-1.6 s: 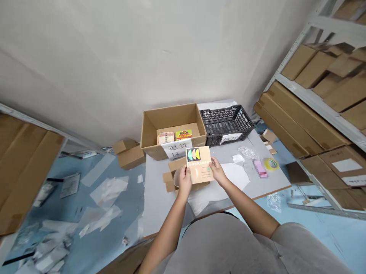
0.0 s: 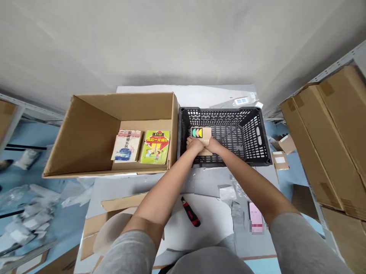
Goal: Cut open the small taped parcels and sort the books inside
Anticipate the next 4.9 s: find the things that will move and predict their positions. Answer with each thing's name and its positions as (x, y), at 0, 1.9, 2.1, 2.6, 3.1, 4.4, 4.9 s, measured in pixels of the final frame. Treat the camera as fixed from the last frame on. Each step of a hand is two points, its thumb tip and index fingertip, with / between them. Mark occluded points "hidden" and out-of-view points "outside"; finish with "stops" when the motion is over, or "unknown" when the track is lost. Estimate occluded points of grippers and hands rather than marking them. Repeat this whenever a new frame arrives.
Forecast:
tan book with colorful semicircles: (201, 139) (202, 155) (202, 155) (202, 155) hidden hidden hidden
small open carton with packing wrap: (114, 230) (320, 266) outside hidden hidden hidden hidden
left hand: (202, 146)/(193, 136) outside/(297, 243) outside/(317, 259) outside outside unknown
right hand: (203, 147)/(204, 137) outside outside outside/(118, 273) outside outside outside

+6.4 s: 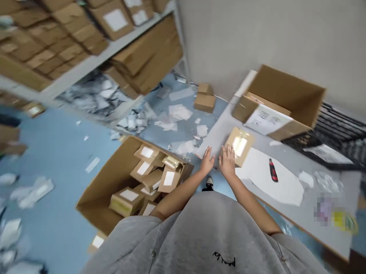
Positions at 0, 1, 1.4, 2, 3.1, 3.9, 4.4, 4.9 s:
medium parcel with yellowish tape: (126, 202) (124, 202) (124, 198) (124, 179) (237, 143) (255, 141) stops
small narrow taped parcel: (148, 210) (148, 210) (148, 210) (148, 210) hidden (142, 220) (154, 210) (141, 203)
left hand: (213, 155)/(212, 146) (129, 206)/(126, 210) (128, 201)/(124, 207) (114, 193)/(110, 185) (237, 144)/(237, 135) (144, 204)/(134, 211) (139, 209)/(139, 215) (133, 209)/(134, 213)
right hand: (220, 157)/(221, 146) (131, 199)/(132, 192) unknown

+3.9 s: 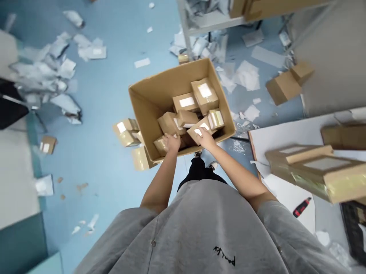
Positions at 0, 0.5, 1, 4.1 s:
small narrow taped parcel: (166, 145) (173, 144) (171, 132) (312, 194)
left hand: (178, 136)/(166, 134) (166, 135)/(162, 138) (166, 132)/(163, 135) unknown

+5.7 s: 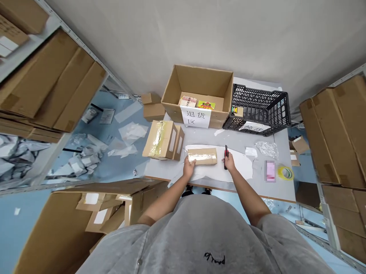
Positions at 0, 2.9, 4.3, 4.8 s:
red and black utility knife: (226, 157) hidden (217, 165) (216, 164)
left hand: (195, 158)/(189, 152) (209, 154)/(210, 146) (215, 155)/(215, 147) (215, 154)/(214, 147)

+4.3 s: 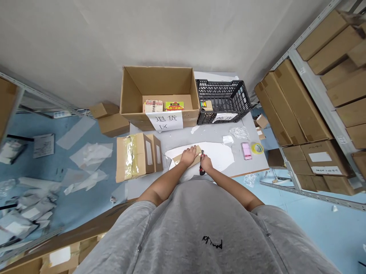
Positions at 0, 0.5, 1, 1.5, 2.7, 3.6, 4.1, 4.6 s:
red and black utility knife: (202, 163) (201, 162) (203, 166) (205, 153) (208, 163) (202, 152) (193, 145) (197, 154)
left hand: (198, 153)/(196, 146) (197, 152)/(195, 145) (196, 152)/(195, 145) (198, 160)/(198, 151) (201, 162)/(198, 156) (185, 159)/(179, 153) (182, 154)/(172, 150) (187, 151)/(186, 143)
right hand: (202, 155)/(201, 158) (201, 154)/(200, 157) (200, 156)/(200, 160) (198, 153)/(203, 151) (205, 160)/(204, 161) (199, 157)/(201, 151) (192, 150)/(193, 147) (193, 150)/(194, 149)

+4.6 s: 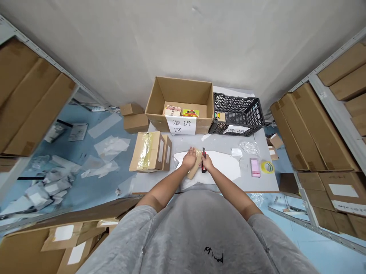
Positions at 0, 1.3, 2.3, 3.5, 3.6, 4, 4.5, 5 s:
red and black utility knife: (204, 161) (200, 161) (208, 158) (209, 168) (209, 169) (212, 171) (206, 154) (209, 158)
left hand: (195, 156)/(195, 148) (195, 154)/(197, 149) (202, 166)/(201, 157) (202, 161)/(201, 159) (201, 161)/(201, 159) (201, 159)/(200, 156) (184, 159)/(179, 151) (181, 156)/(176, 152)
right hand: (201, 156)/(201, 156) (197, 155)/(195, 158) (200, 155)/(205, 155) (205, 161)/(205, 162) (205, 162)/(205, 162) (207, 162)/(206, 163) (199, 158)/(204, 154) (202, 154)/(206, 156)

